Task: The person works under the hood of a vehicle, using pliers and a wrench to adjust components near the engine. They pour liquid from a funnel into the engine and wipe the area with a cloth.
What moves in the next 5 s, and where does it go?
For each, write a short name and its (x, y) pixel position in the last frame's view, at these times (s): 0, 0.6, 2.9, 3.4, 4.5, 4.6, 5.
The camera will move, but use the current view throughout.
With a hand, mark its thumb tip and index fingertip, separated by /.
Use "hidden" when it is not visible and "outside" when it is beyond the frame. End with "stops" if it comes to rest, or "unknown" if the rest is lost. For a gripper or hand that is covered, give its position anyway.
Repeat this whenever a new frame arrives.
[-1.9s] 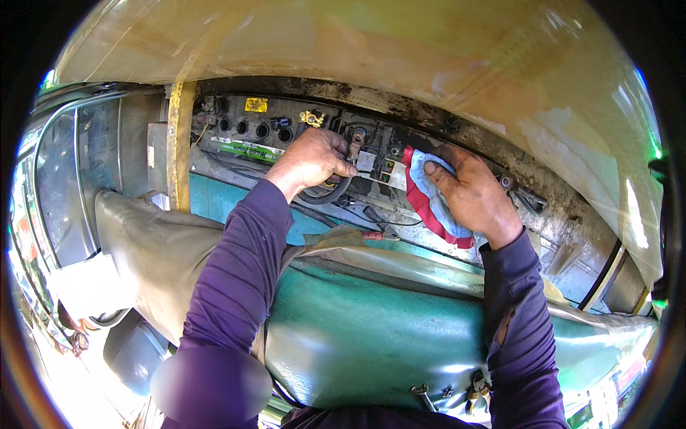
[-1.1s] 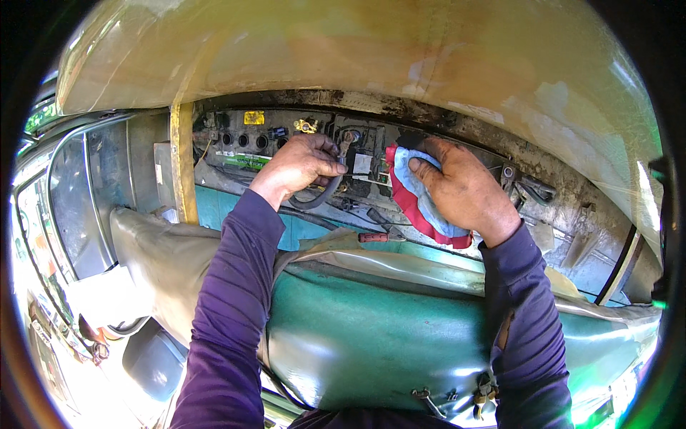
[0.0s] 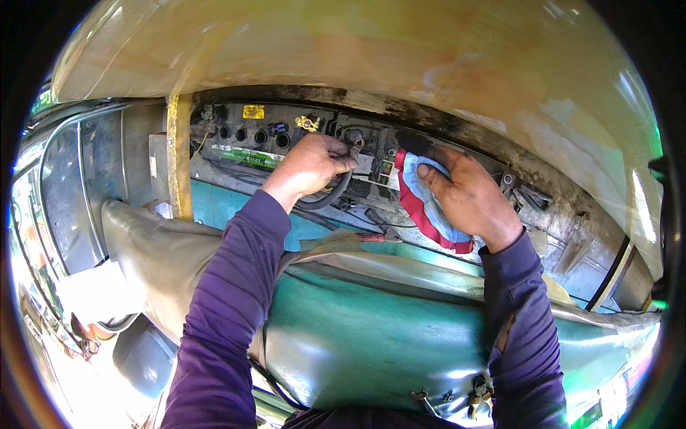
blue and red cloth: (424, 202) (423, 200) (425, 203) (428, 195) (551, 388) (545, 383) (539, 389)
black battery cable with metal terminal: (344, 179) (339, 178) (331, 188) (336, 182) (327, 163) (318, 158) (311, 150)
left hand: (352, 169)/(348, 159) (344, 165)/(350, 154) (353, 179)/(359, 164) (357, 168)/(355, 174) (357, 147)/(359, 147) (344, 134)/(347, 140) (326, 120)/(331, 138)
right hand: (424, 166)/(430, 155) (423, 164)/(427, 156) (421, 166)/(427, 155) (424, 162)/(430, 152) (559, 389)/(571, 380) (553, 387)/(564, 380) (474, 408)/(500, 399)

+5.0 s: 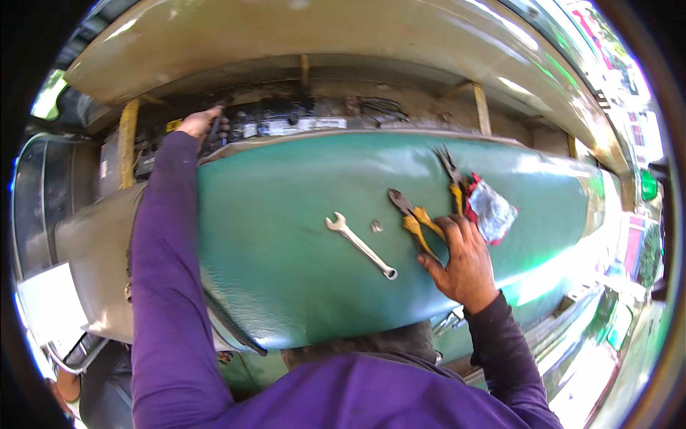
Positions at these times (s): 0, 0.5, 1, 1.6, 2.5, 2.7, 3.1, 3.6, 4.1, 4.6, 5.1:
black battery cable with metal terminal: (214, 129) (233, 134) (243, 109) (235, 106) (246, 118) (246, 123) (249, 127) (249, 125) (247, 118) (251, 125) (254, 129)
yellow-handled cutting pliers: (415, 220) (387, 146) (263, 100) (257, 109) (283, 116) (294, 104) (288, 115) (285, 120) (290, 109) (291, 109) (293, 115)
left hand: (221, 105)/(226, 117) (242, 117)/(244, 122) (249, 115)/(245, 115) (240, 107)/(237, 109) (250, 121)/(246, 132) (251, 125)/(245, 136) (252, 130)/(244, 139) (250, 127)/(241, 135) (248, 121)/(242, 127) (253, 128)/(245, 133) (254, 132)/(249, 133)
right hand: (429, 255)/(442, 222) (400, 171)/(410, 162) (263, 108)/(288, 104) (261, 107)/(262, 119) (291, 123)/(293, 127) (314, 115)/(307, 104) (314, 129)/(300, 113) (310, 135)/(306, 123) (305, 132)/(306, 128) (323, 118)/(308, 109) (327, 118)/(312, 115)

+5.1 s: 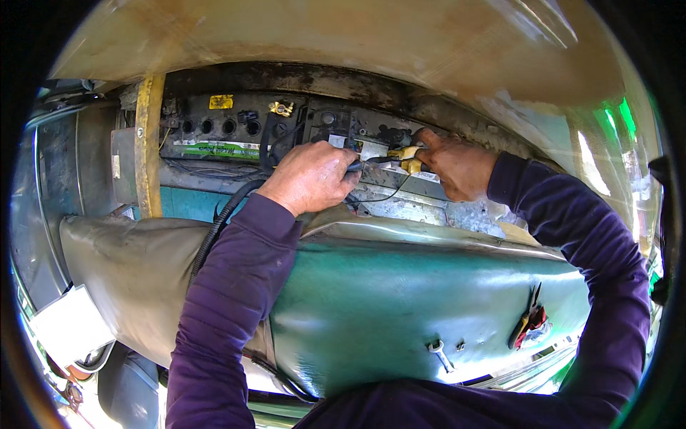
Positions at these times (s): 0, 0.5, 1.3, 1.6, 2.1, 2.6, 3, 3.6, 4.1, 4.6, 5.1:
black battery cable with metal terminal: (354, 166) (350, 147) (346, 138) (345, 139) (338, 126) (321, 114) (330, 108) (359, 129) (360, 171) (360, 187) (357, 175)
yellow-handled cutting pliers: (406, 159) (411, 150) (395, 164) (390, 158) (378, 150) (342, 142) (332, 137) (415, 156) (414, 167) (409, 183) (408, 184)
left hand: (356, 175)/(344, 166) (365, 154)/(348, 152) (358, 150)/(344, 124) (362, 150)/(350, 128) (355, 146)/(348, 127) (348, 131)/(337, 113) (351, 117)/(343, 112) (369, 150)/(365, 134) (358, 185)/(361, 169) (351, 194)/(353, 180) (352, 182)/(351, 167)
right hand: (446, 184)/(425, 162) (423, 188)/(407, 156) (403, 200)/(396, 183) (401, 192)/(397, 187) (422, 191)/(404, 184) (406, 183)/(381, 185) (395, 181)/(369, 173) (435, 200)/(419, 158) (446, 200)/(424, 171) (445, 209)/(427, 187) (437, 211)/(430, 199)

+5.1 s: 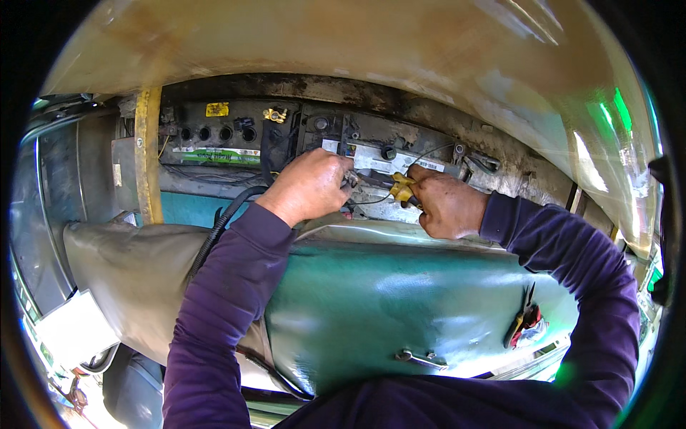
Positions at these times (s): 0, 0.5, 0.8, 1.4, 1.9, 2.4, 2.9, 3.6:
black battery cable with metal terminal: (349, 179) (345, 160) (343, 147) (336, 134) (333, 136) (329, 151) (332, 129) (320, 115)
yellow-handled cutting pliers: (400, 187) (408, 177) (384, 179) (379, 161) (372, 169) (384, 170) (371, 153) (382, 123)
left hand: (344, 186)/(343, 171) (348, 180)/(347, 158) (353, 171)/(343, 142) (370, 151)/(351, 131) (372, 159)/(347, 142) (366, 180)/(354, 159) (364, 145)/(349, 131) (336, 125)/(333, 123)
right hand: (429, 212)/(422, 201) (429, 215)/(414, 188) (399, 222)/(378, 205) (389, 194)/(374, 187) (374, 211)/(363, 199) (426, 197)/(406, 198) (406, 172)/(380, 174) (396, 157)/(402, 133)

